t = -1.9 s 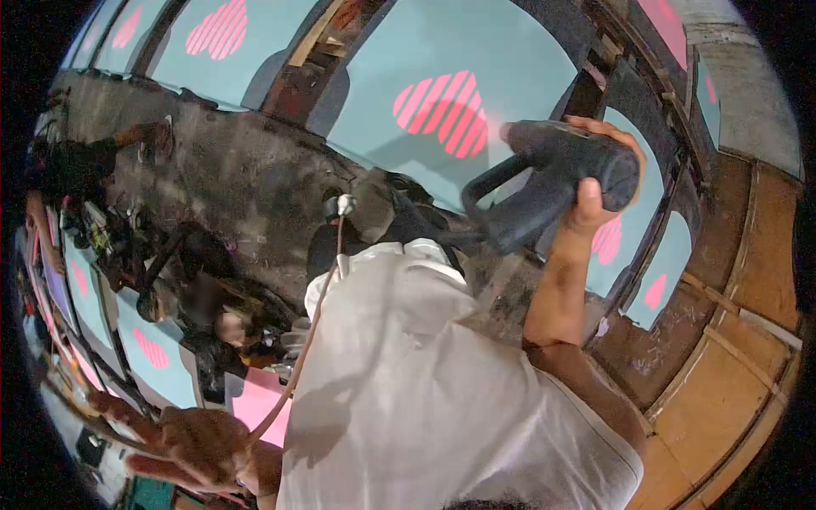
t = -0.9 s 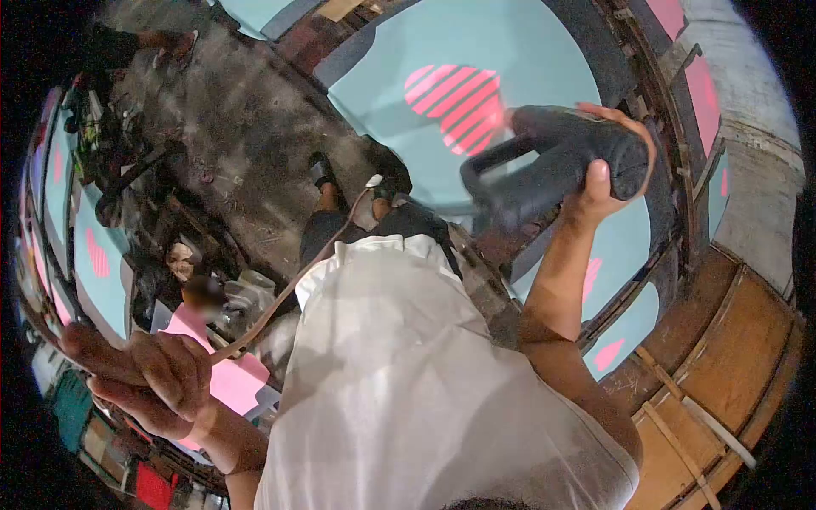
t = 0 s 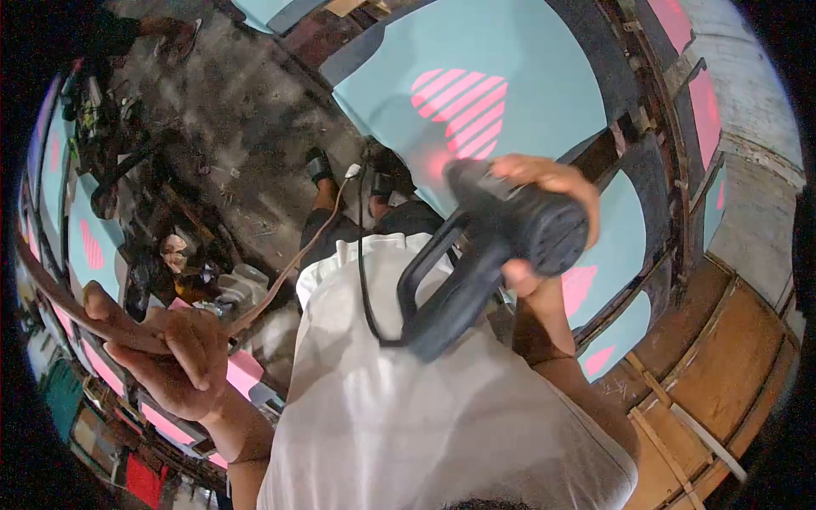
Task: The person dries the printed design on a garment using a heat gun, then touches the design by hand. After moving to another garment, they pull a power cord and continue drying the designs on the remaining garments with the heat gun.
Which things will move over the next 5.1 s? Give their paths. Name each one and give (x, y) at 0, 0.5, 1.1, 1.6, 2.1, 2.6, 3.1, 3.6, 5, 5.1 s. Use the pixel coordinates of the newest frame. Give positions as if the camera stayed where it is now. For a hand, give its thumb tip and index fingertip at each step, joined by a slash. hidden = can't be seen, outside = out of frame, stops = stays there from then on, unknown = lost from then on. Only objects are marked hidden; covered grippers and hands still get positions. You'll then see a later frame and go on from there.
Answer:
black heat gun: (500, 236) (526, 207) (520, 183) (506, 187) (554, 123) (537, 127) (546, 82) (496, 131) (470, 95) (467, 71)
beige extension power cord: (217, 339) (198, 322) (175, 272) (180, 284) (172, 273) (169, 272) (169, 257) (168, 247) (169, 257) (165, 254)
left hand: (109, 349)/(92, 260) (116, 328)/(104, 242) (92, 297)/(140, 221) (92, 314)/(123, 204) (103, 314)/(143, 219) (105, 310)/(141, 220) (124, 323)/(154, 202) (113, 301)/(145, 188) (151, 353)/(160, 200) (144, 357)/(154, 199)
right hand: (514, 277)/(548, 175) (546, 235)/(584, 152) (540, 209)/(583, 123) (522, 222)/(559, 133) (577, 130)/(617, 77) (563, 125)/(604, 83) (579, 76)/(614, 49) (527, 126)/(575, 82) (501, 81)/(548, 23) (498, 69)/(546, 18)

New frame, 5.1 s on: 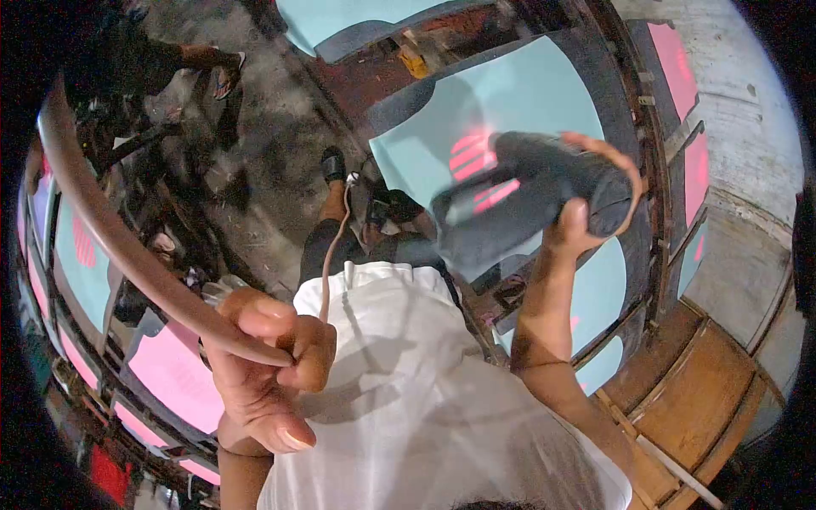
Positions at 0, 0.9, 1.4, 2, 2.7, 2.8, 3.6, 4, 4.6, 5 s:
black heat gun: (542, 187) (534, 182) (547, 376) (477, 434) (553, 264) (549, 231) (568, 262) (559, 242) (565, 282) (580, 262)
beige extension power cord: (288, 360) (267, 367) (319, 293) (110, 44) hidden hidden hidden hidden hidden hidden
left hand: (296, 467)/(238, 279) (278, 470)/(226, 260) (252, 292)/(340, 253) unknown
right hand: (577, 208)/(610, 146) (563, 196)/(607, 149) (567, 388)/(595, 374) (497, 466)/(531, 462) (573, 287)/(588, 297) (543, 260)/(584, 269) (591, 279)/(595, 313) (577, 258)/(590, 291) (586, 304)/(592, 328) (609, 283)/(610, 307)

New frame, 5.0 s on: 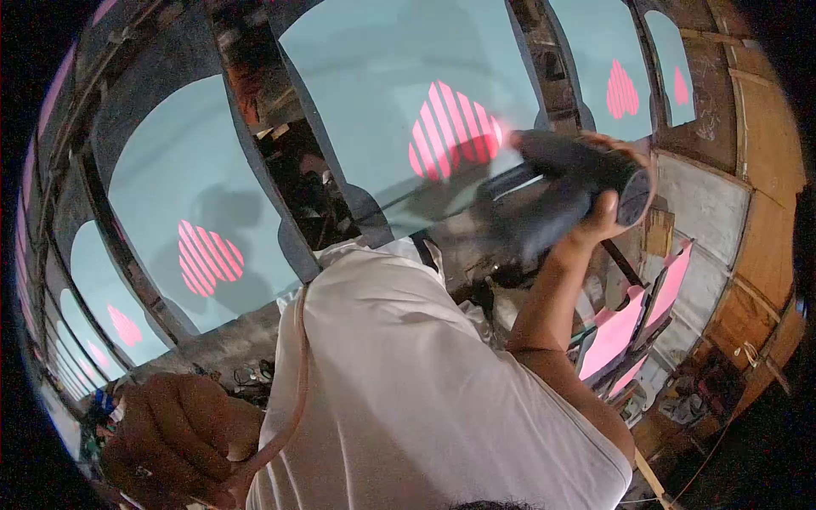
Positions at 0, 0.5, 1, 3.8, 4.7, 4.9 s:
black heat gun: (571, 178) (501, 235) (567, 162) (483, 183) (483, 136) (474, 137)
beige extension power cord: (250, 467) (237, 466) (245, 471) hidden hidden (219, 476)
left hand: outside outside outside/(181, 506) unknown
right hand: (606, 195)/(629, 151) (517, 288)/(550, 184) (595, 183)/(619, 134) (534, 193)/(560, 117) (511, 169)/(544, 87) (499, 141)/(534, 67)

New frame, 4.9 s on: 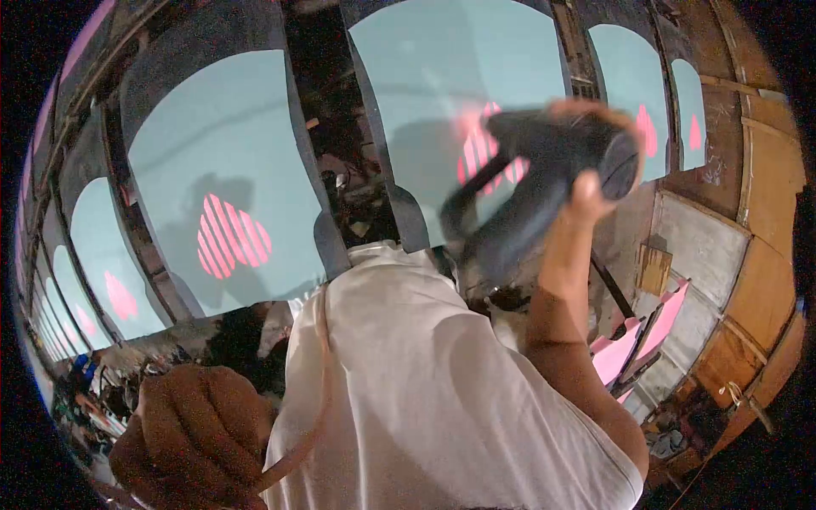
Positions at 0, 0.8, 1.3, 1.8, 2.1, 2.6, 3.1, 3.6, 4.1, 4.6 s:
black heat gun: (551, 163) (573, 155) (599, 166) (587, 253) (563, 276) (590, 211) (612, 186) (627, 277) (530, 388) (526, 383)
beige extension power cord: (265, 479) (349, 453) (388, 437) (402, 424) (389, 431) (370, 447) (363, 450) (328, 439) (291, 471) (231, 470)
left hand: outside outside outside/(354, 490) outside/(383, 488) outside/(375, 493) outside outside/(347, 500) (242, 494)/(299, 468) (268, 482)/(268, 454) (200, 494)/(175, 469)
right hand: (576, 171)/(603, 113) (604, 162)/(636, 115) (619, 159)/(643, 115) (608, 271)/(635, 203) (575, 306)/(614, 230) (604, 224)/(631, 174) (630, 189)/(649, 138) (640, 291)/(659, 240) (531, 383)/(583, 372) (534, 382)/(571, 385)

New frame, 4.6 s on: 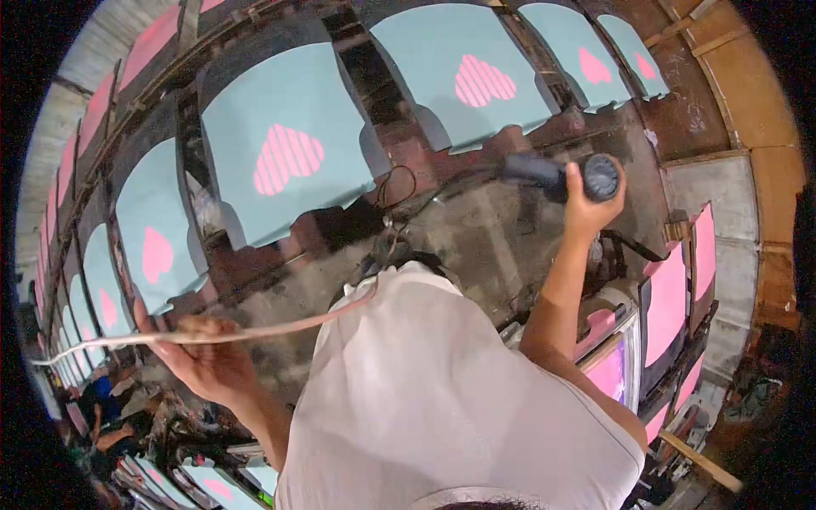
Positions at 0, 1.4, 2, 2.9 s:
black heat gun: (567, 176) (507, 200) (296, 143) (277, 158)
beige extension power cord: (223, 337) (127, 371) (174, 412) (167, 376)
left hand: (158, 349)/(146, 304) (74, 375)/(66, 337) (90, 438)/(97, 437) (77, 407)/(96, 400)
right hand: (570, 164)/(604, 158) (579, 230)/(566, 124) (297, 132)/(306, 75) (286, 147)/(275, 103)

